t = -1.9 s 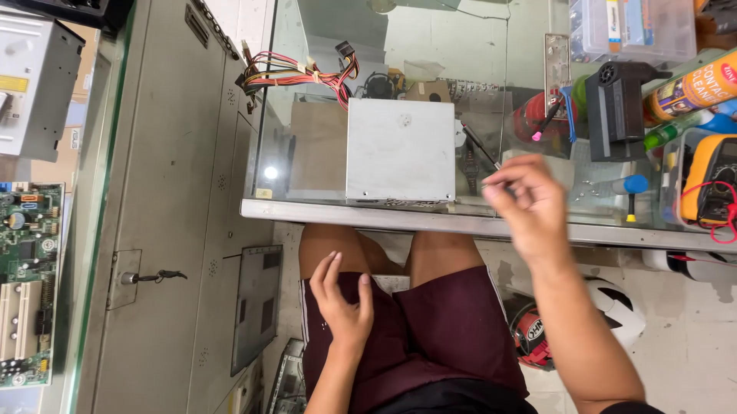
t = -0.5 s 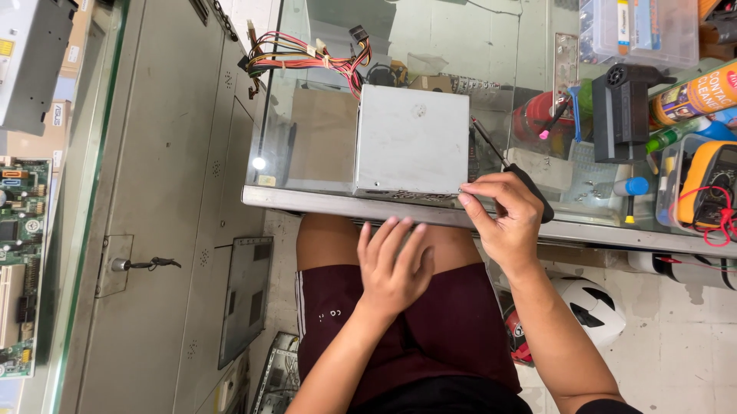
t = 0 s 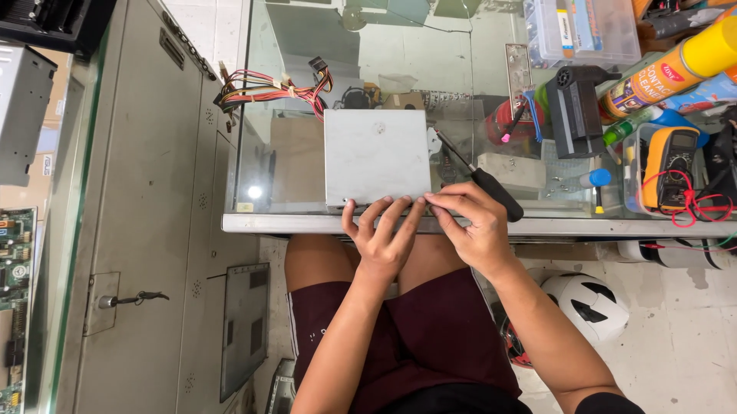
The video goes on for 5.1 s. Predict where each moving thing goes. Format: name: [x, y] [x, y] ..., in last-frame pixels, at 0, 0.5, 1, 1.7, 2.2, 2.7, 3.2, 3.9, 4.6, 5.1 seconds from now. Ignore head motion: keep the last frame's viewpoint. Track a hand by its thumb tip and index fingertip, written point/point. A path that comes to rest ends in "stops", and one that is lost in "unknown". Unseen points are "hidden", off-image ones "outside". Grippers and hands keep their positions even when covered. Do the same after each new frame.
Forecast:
black-handled screwdriver: [479, 176] [479, 176] [505, 180] [530, 198] [518, 198] [484, 205] [497, 199] [518, 181] [580, 183] [621, 185]
right hand: [434, 203]/[426, 197] [478, 195]/[477, 181] [531, 196]/[534, 181] [568, 197]/[564, 179] [534, 202]/[529, 178] [507, 202]/[488, 184] [495, 205]/[458, 163] [514, 188]/[499, 161] unknown

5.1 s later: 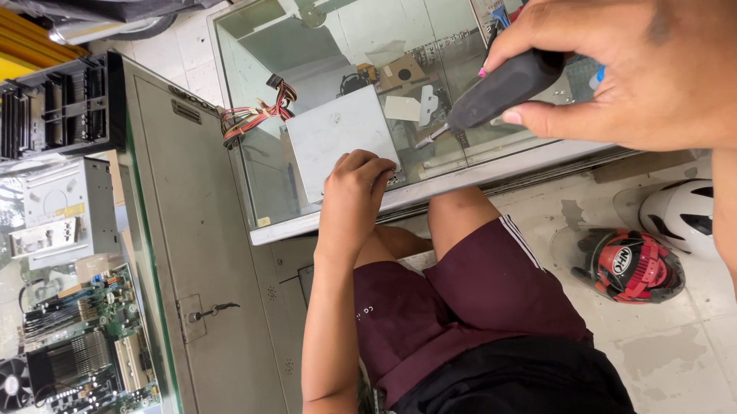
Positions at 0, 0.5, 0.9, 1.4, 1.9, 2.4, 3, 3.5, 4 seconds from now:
black-handled screwdriver: [489, 98] [484, 114] [484, 116] [478, 119] [441, 131] [423, 137] [397, 134] [378, 131] [380, 135]
left hand: [386, 173]/[393, 169] [368, 181]/[384, 177] [365, 184]/[389, 172] [391, 171]/[394, 164] [394, 169]/[395, 164] stops
right hand: [510, 102]/[501, 63] [499, 115]/[493, 85] [500, 120]/[492, 86] [495, 127]/[489, 91] [457, 142]/[439, 113] [443, 134]/[423, 122] [424, 130]/[421, 150] [411, 106]/[414, 102] [393, 132]/[406, 105]

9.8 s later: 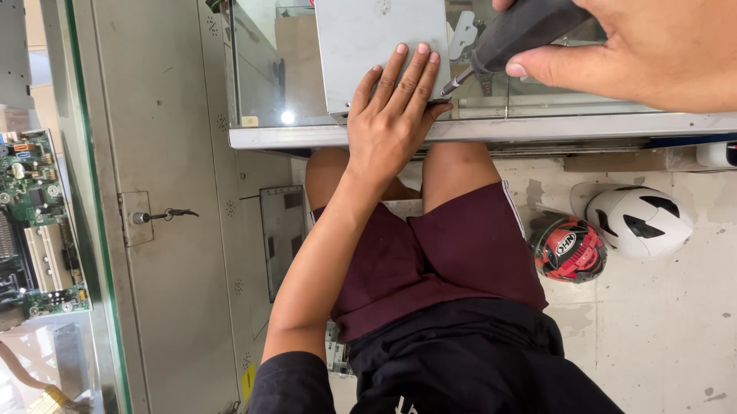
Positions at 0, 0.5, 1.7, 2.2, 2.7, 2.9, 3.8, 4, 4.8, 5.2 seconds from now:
black-handled screwdriver: [507, 31] [507, 27] [490, 9] [504, 1] outside outside outside outside hidden hidden
left hand: [453, 98]/[436, 57] [453, 92]/[443, 53] [435, 81]/[434, 50] [441, 92]/[438, 56] [459, 91]/[450, 38] [471, 97]/[448, 39] [458, 72]/[472, 32] [461, 76]/[464, 60] [464, 82]/[462, 63] [470, 89]/[462, 71]

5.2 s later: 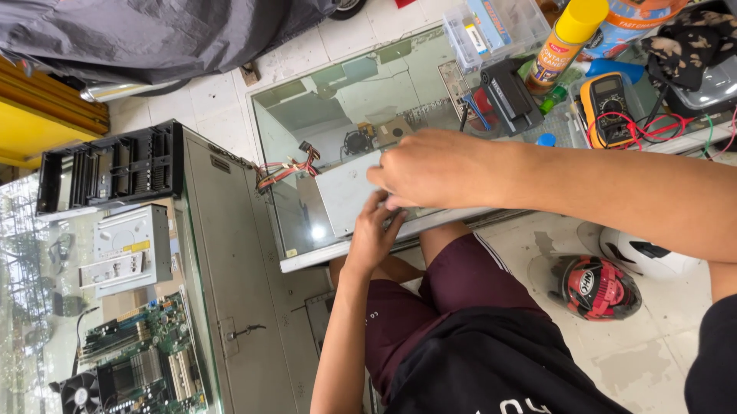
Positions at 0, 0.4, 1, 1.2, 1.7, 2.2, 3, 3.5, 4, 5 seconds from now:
black-handled screwdriver: hidden hidden [390, 178] [389, 191] [380, 197] [383, 198] [402, 188] [395, 186] [444, 176] [458, 178]
left hand: [409, 212]/[401, 205] [398, 204]/[399, 200] [396, 203]/[400, 199] [399, 206]/[401, 191] [398, 206]/[401, 190] [403, 205]/[400, 194] [398, 207]/[404, 197] [399, 203]/[400, 197] [438, 202]/[434, 198] [459, 197]/[462, 173]
right hand: [389, 199]/[399, 185] [389, 188]/[398, 173] [380, 204]/[395, 166] [413, 194]/[384, 176] [407, 191]/[383, 178] [412, 189]/[379, 176] [394, 202]/[406, 174] [393, 195]/[392, 176] [470, 138]/[471, 126] unknown

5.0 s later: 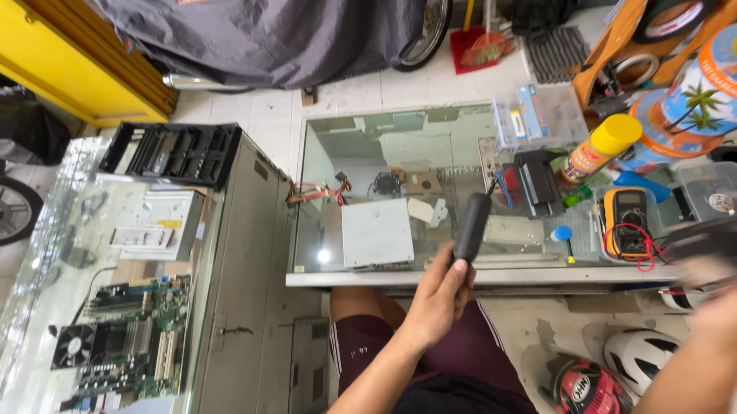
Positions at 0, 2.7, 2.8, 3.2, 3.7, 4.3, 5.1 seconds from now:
black-handled screwdriver: [465, 246] [406, 278] [409, 276] [381, 292] [377, 276] [405, 255] [382, 277]
black and tan patterned cloth: hidden hidden [424, 253] [385, 275] [353, 246] [328, 274] [329, 226]
left hand: [462, 263]/[470, 243] [404, 292]/[395, 297] [395, 289]/[392, 300] [365, 276]/[374, 262] [342, 248]/[338, 237] [297, 294]/[307, 263] [315, 245]/[332, 248]

